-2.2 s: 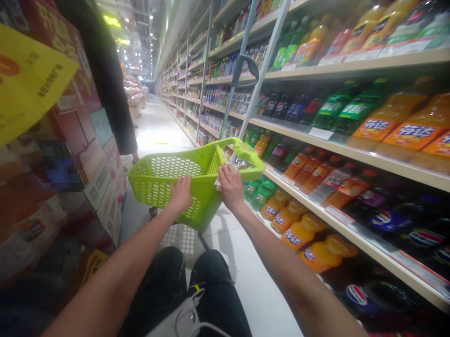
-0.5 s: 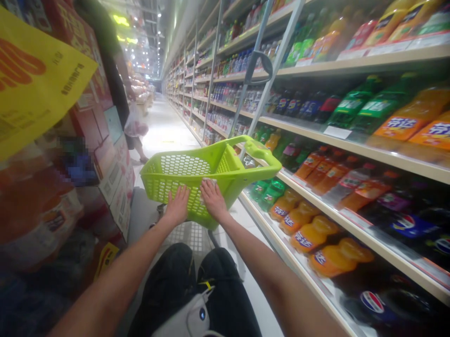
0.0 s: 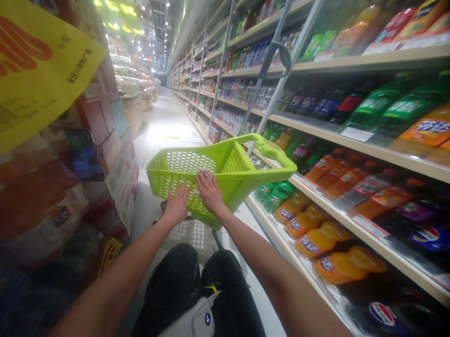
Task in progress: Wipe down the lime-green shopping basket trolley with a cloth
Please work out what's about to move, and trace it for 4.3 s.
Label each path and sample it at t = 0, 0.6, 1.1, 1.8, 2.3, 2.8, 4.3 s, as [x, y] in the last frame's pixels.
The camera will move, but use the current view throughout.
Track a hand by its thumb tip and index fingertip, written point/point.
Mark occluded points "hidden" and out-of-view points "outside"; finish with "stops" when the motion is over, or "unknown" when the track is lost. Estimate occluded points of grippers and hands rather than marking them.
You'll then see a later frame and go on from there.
small white cloth: [204, 178] [192, 181] [182, 187] [159, 183] [163, 188] [170, 180] [200, 185]
left hand: [183, 205]/[188, 188] [175, 201]/[180, 185] [166, 201]/[171, 184] [150, 199]/[150, 183] [145, 199]/[145, 183] [152, 196]/[153, 178] [181, 199]/[185, 182]
right hand: [203, 189]/[195, 179] [189, 193]/[182, 183] [179, 196]/[173, 188] [157, 193]/[152, 186] [160, 197]/[156, 191] [167, 188]/[162, 181] [198, 196]/[192, 187]

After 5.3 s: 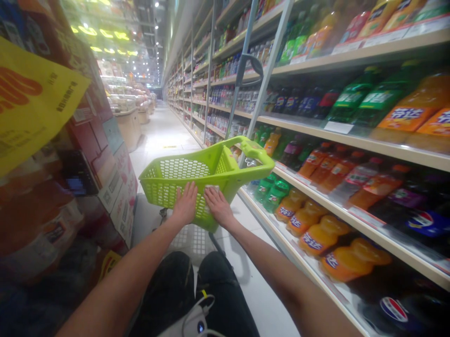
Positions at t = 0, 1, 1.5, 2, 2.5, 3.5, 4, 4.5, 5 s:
small white cloth: [210, 192] [225, 177] [215, 184] [210, 197] [201, 183] [188, 196] [176, 187] [165, 184] [161, 193]
left hand: [191, 203]/[197, 187] [205, 203]/[211, 184] [196, 204]/[201, 187] [194, 209]/[199, 193] [188, 206]/[192, 190] [172, 206]/[175, 191] [163, 205]/[166, 189] [153, 207]/[156, 192] [148, 208]/[151, 193]
right hand: [210, 203]/[202, 194] [222, 190]/[216, 180] [214, 197]/[207, 187] [211, 207]/[204, 199] [199, 194]/[192, 185] [187, 206]/[180, 199] [174, 197]/[168, 190] [164, 197]/[158, 190] [160, 204]/[154, 197]

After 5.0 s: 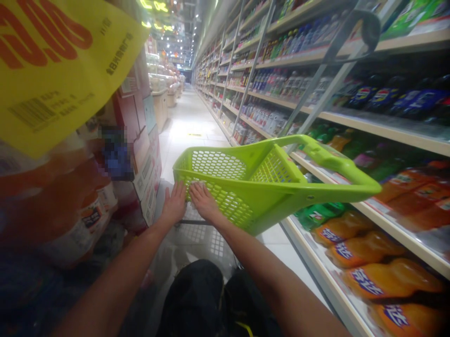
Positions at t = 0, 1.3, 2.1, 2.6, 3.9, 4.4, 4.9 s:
lime-green shopping trolley: [247, 183] [248, 182] [250, 184] [252, 185] [258, 196] [259, 209] [261, 209]
small white cloth: [196, 187] [205, 182] [223, 190] [244, 183] [345, 188] [352, 208] [319, 209]
right hand: [193, 199]/[188, 191] [202, 194]/[195, 185] [220, 203]/[213, 193] [240, 199]/[231, 187] [335, 201]/[324, 185] [349, 216]/[338, 199] [314, 232]/[308, 206]

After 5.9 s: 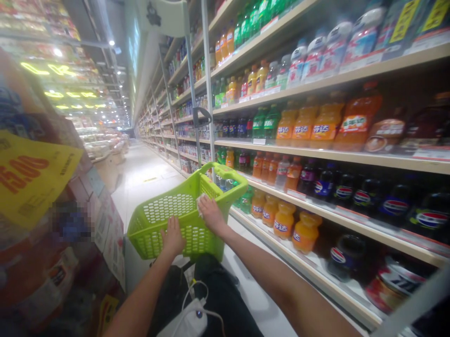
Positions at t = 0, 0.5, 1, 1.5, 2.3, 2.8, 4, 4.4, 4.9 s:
small white cloth: [202, 202] [204, 201] [196, 207] [185, 216] [174, 220] hidden [160, 223] [177, 219] [182, 215]
left hand: [182, 238]/[177, 218] [183, 240]/[178, 218] [199, 213]/[198, 204] [185, 219]/[187, 210] [171, 227]/[173, 216] unknown
right hand: [204, 211]/[198, 202] [206, 211]/[199, 202] [202, 221]/[197, 203] [207, 219]/[200, 204] [205, 221]/[200, 207] [206, 221]/[200, 207] [205, 222]/[200, 207] [204, 224]/[199, 209] [189, 228]/[183, 215]

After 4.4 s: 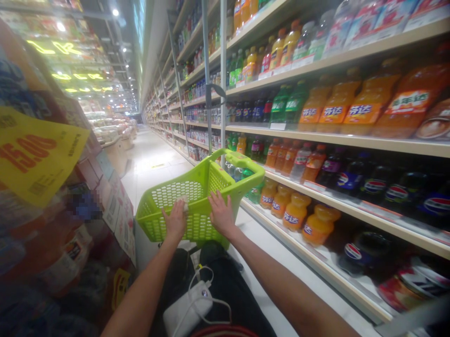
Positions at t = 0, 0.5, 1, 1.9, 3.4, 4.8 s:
small white cloth: [184, 205] [190, 202] [186, 201] [236, 176] [220, 184] [193, 196]
left hand: [182, 212]/[183, 201] [191, 211]/[188, 197] [182, 224]/[179, 206] [181, 225]/[177, 206] [173, 226]/[168, 208] [176, 228]/[173, 211]
right hand: [213, 212]/[207, 197] [197, 215]/[190, 202] [185, 209]/[180, 204] [237, 188]/[228, 181] [223, 195]/[215, 187] [200, 204]/[190, 197]

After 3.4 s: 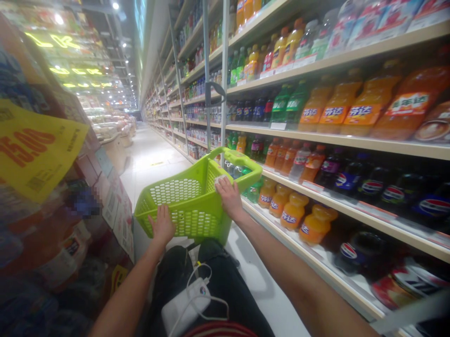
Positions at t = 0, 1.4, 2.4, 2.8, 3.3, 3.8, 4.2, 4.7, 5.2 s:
lime-green shopping trolley: [197, 198] [198, 189] [192, 189] [191, 190] [192, 187] [194, 187] [196, 185] [194, 184] [193, 183]
small white cloth: [220, 183] [192, 194] [194, 195] [186, 203] [199, 205] [208, 203] [213, 199] [197, 202] [186, 202]
left hand: [172, 223]/[168, 205] [175, 226]/[172, 209] [175, 225]/[172, 211] [177, 226]/[174, 212] [179, 224]/[181, 210] [183, 223]/[185, 207] [181, 222]/[183, 206] [176, 223]/[175, 207] [178, 224]/[176, 207]
right hand: [223, 194]/[214, 185] [199, 202]/[189, 195] [200, 202]/[190, 195] [192, 214]/[182, 207] [203, 212]/[194, 206] [210, 211]/[204, 205] [213, 208]/[208, 201] [198, 211]/[192, 203] [187, 211]/[181, 205]

